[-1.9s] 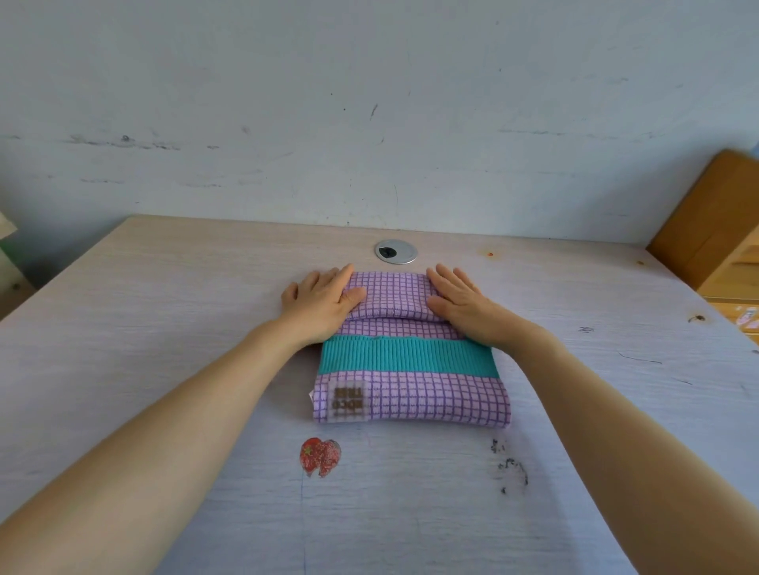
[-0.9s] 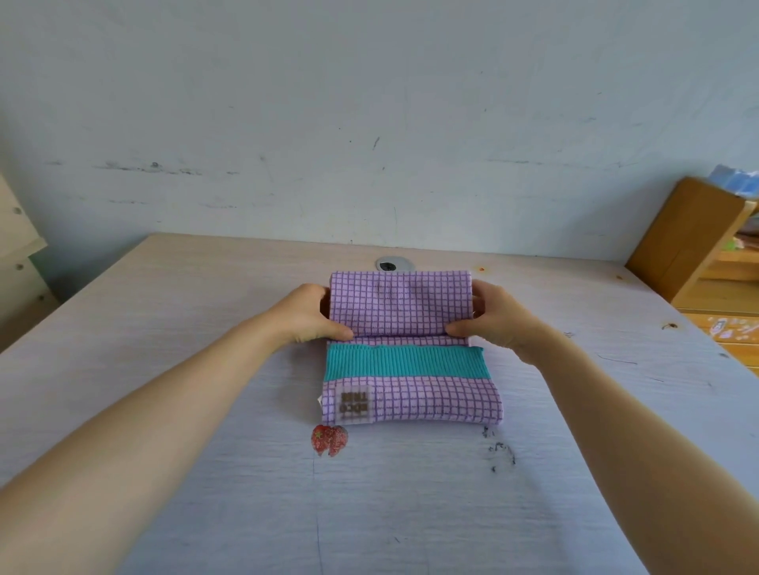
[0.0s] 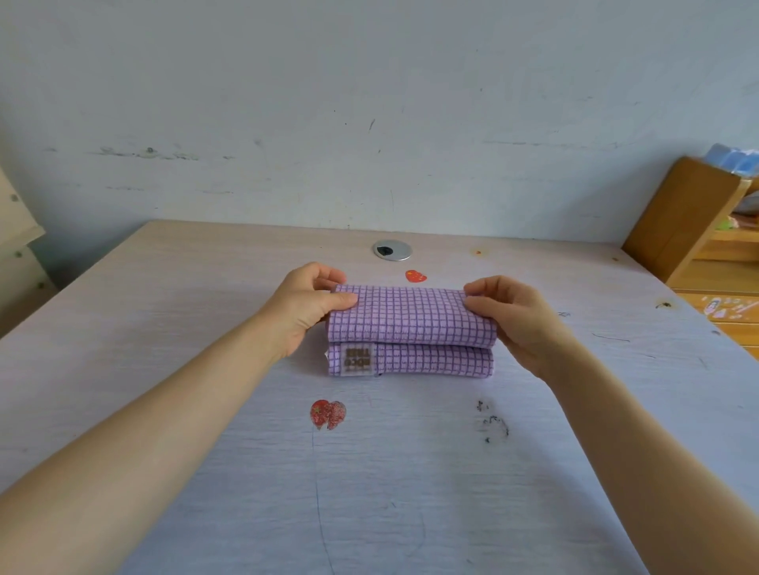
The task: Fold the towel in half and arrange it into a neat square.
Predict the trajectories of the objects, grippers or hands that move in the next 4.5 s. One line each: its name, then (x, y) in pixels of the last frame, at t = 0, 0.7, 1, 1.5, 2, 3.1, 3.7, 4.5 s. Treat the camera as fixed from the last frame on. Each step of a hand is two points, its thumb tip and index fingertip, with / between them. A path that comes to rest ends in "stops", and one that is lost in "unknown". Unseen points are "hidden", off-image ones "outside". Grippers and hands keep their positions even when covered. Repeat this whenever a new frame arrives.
purple checkered towel with teal stripe: (412, 328) (415, 324) (413, 330) (411, 328) (410, 328) (406, 329) (402, 330) (435, 290)
left hand: (354, 303)/(350, 284) (366, 292)/(346, 279) (359, 305)/(337, 278) (348, 317)/(335, 272) (374, 374)/(386, 345) (419, 326)/(419, 280) (369, 311)/(336, 305) (453, 269)/(448, 137)
right hand: (465, 301)/(463, 295) (470, 295)/(480, 275) (477, 312)/(492, 289) (446, 347)/(447, 306) (441, 370)/(440, 338) (415, 311)/(411, 287) (441, 315)/(462, 283) (419, 308)/(427, 256)

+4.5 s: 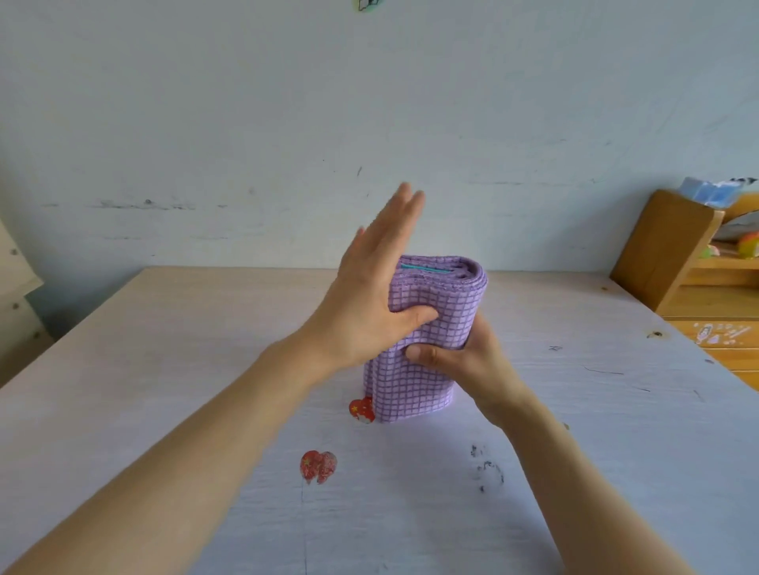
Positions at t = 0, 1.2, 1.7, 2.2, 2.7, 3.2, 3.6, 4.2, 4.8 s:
purple checkered towel with teal stripe: (421, 336) (416, 342) (412, 339) (382, 351) (377, 351) stops
left hand: (436, 315)/(423, 193) (423, 293)/(404, 271) (412, 337)/(365, 266) (381, 327)/(357, 300) (397, 376)/(394, 326) (352, 378)/(360, 331) (358, 378)/(364, 328) (356, 361)/(364, 351) (361, 325)/(348, 300)
right hand: (407, 353)/(414, 299) (424, 292)/(432, 233) (410, 283)/(422, 228) (400, 340)/(407, 315) (398, 391)/(400, 336) (427, 401)/(398, 340) (421, 385)/(402, 338) (376, 328)/(381, 309) (380, 338)/(390, 309)

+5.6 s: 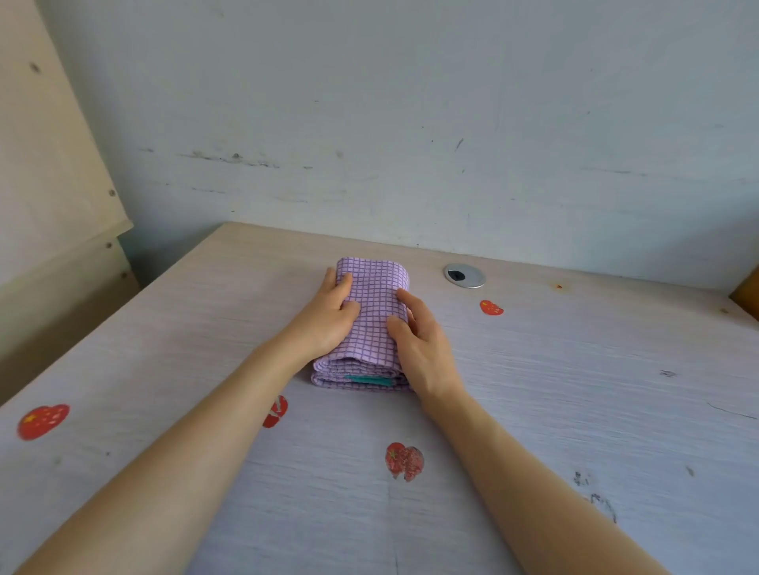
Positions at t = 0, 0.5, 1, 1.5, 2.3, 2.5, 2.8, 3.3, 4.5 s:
purple checkered towel with teal stripe: (369, 322) (345, 325) (345, 317) (321, 313) (238, 251) (239, 244) (245, 234) stops
left hand: (358, 296)/(349, 265) (350, 296)/(342, 260) (397, 377)/(371, 290) (349, 373)/(334, 284) (239, 296)/(229, 237) (238, 285)/(229, 230) (244, 274)/(239, 222) (234, 276)/(183, 256) (263, 237)/(251, 221)
right hand: (389, 315)/(392, 286) (378, 312)/(374, 287) (399, 306)/(385, 290) (377, 308)/(366, 297) (286, 350)/(287, 304) stops

